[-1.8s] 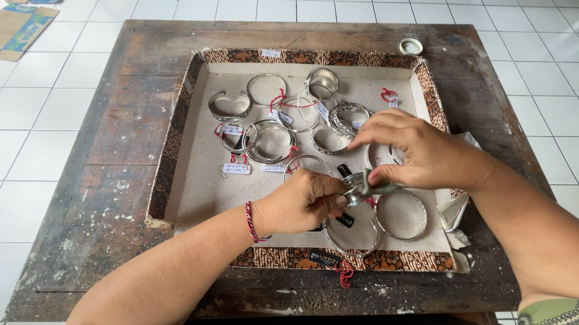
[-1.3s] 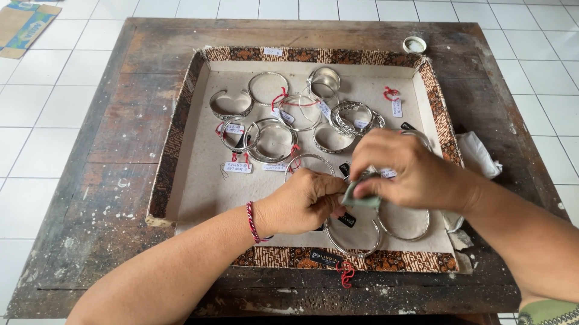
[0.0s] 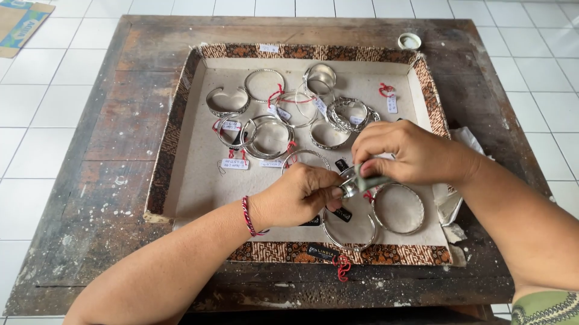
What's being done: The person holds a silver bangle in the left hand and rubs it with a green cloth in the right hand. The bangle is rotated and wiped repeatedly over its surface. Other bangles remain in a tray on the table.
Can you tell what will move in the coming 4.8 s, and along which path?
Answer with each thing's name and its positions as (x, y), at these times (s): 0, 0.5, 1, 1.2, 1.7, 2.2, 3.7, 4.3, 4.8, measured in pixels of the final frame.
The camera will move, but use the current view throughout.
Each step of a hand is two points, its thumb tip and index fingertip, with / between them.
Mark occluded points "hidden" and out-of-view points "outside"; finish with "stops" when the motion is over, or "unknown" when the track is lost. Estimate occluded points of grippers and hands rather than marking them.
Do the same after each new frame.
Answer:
silver cuff bangle: (348, 183) (346, 186) (347, 176) (346, 178) (353, 180) (350, 183) (356, 197) stops
green polishing cloth: (369, 181) (359, 191) (362, 176) (350, 194) (356, 194) (364, 176) (370, 196) (357, 195) (365, 189)
left hand: (340, 189)/(339, 202) (346, 196)/(347, 200) (342, 189)/(347, 198) (346, 193)/(351, 202) (343, 198)/(352, 204) (338, 200)/(345, 212) (352, 212)/(346, 222) (348, 205)/(342, 217) (346, 207)/(344, 218)
right hand: (353, 174)/(358, 173) (348, 185)/(350, 185) (364, 174)/(365, 174) (353, 198)/(358, 196) (353, 197)/(340, 173) (371, 171)/(356, 156) (370, 193)/(350, 173) (358, 205)/(331, 167) (370, 187)/(343, 166)

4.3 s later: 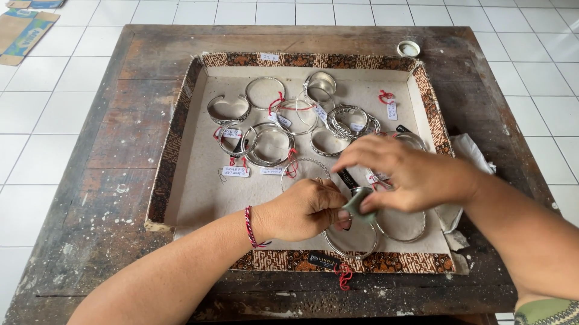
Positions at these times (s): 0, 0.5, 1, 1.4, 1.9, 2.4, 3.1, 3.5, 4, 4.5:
silver cuff bangle: (356, 203) (358, 202) (361, 200) (361, 199) (356, 201) (361, 201) (353, 212) (346, 214) (354, 208) (355, 203)
green polishing cloth: (359, 202) (368, 196) (350, 212) (352, 208) (370, 195) (353, 211) (351, 217) (354, 203) (362, 204) (366, 197)
left hand: (350, 212)/(344, 224) (349, 214)/(346, 225) (336, 219)/(344, 226) (335, 214)/(344, 222) (347, 213)/(343, 226) stops
right hand: (361, 211)/(334, 174) (372, 194)/(345, 173) (351, 222)/(328, 188) (350, 211)/(325, 184) (376, 185)/(353, 173) (349, 216)/(354, 207) (349, 212)/(350, 210) (348, 213)/(351, 208) (359, 201)/(354, 201) (363, 205)/(363, 192)

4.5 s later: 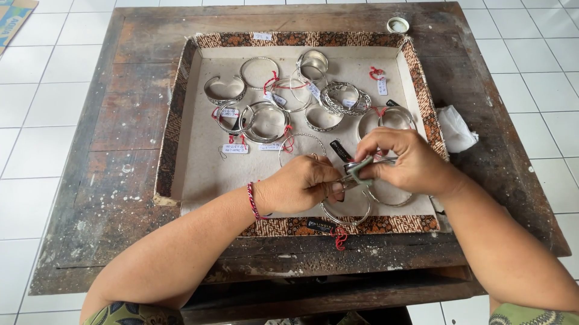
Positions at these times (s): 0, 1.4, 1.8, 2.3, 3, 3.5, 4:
silver cuff bangle: (348, 176) (352, 181) (350, 180) (347, 182) (351, 177) (355, 186) (347, 188)
green polishing cloth: (359, 170) (361, 175) (353, 177) (353, 173) (364, 169) (372, 175) (350, 190)
right hand: (356, 177)/(356, 164) (362, 184)/(352, 157) (354, 192)/(344, 164) (355, 185)/(352, 173) (360, 176)/(362, 165) (366, 184)/(371, 171) (349, 197)/(356, 189)

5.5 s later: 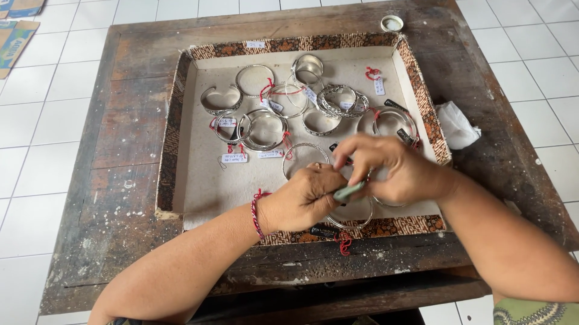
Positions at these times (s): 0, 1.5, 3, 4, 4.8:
silver cuff bangle: (346, 192) (347, 181) (348, 192) stops
green polishing cloth: (349, 190) (364, 163) (375, 177) (359, 187) (358, 188)
left hand: (347, 189)/(344, 204) (345, 186)/(340, 198) (343, 194)/(343, 204) (344, 195)/(344, 198) (345, 201)/(343, 203)
right hand: (346, 197)/(356, 189) (358, 170)/(368, 164) (363, 194)/(367, 185) (347, 201)/(361, 188) (350, 199)/(357, 190)

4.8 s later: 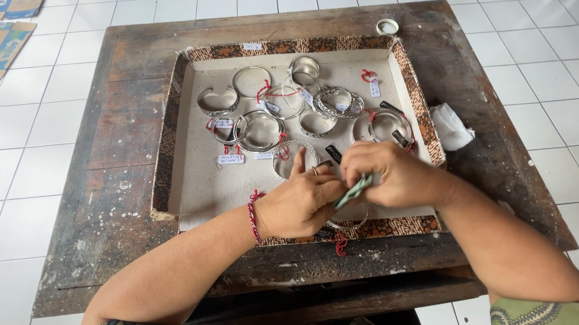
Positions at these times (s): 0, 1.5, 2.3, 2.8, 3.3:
silver cuff bangle: (340, 198) (348, 188) (338, 190) (332, 201) (340, 191)
green polishing cloth: (354, 191) (367, 173) (354, 181) (346, 196) (360, 184)
left hand: (341, 204)/(339, 206) (340, 194)/(331, 203) (337, 189)/(328, 200) (338, 196)/(331, 205) (338, 192)/(329, 200)
right hand: (345, 202)/(353, 194) (359, 184)/(351, 167) (351, 183)/(349, 184) (342, 199)/(347, 195) (349, 194)/(362, 188)

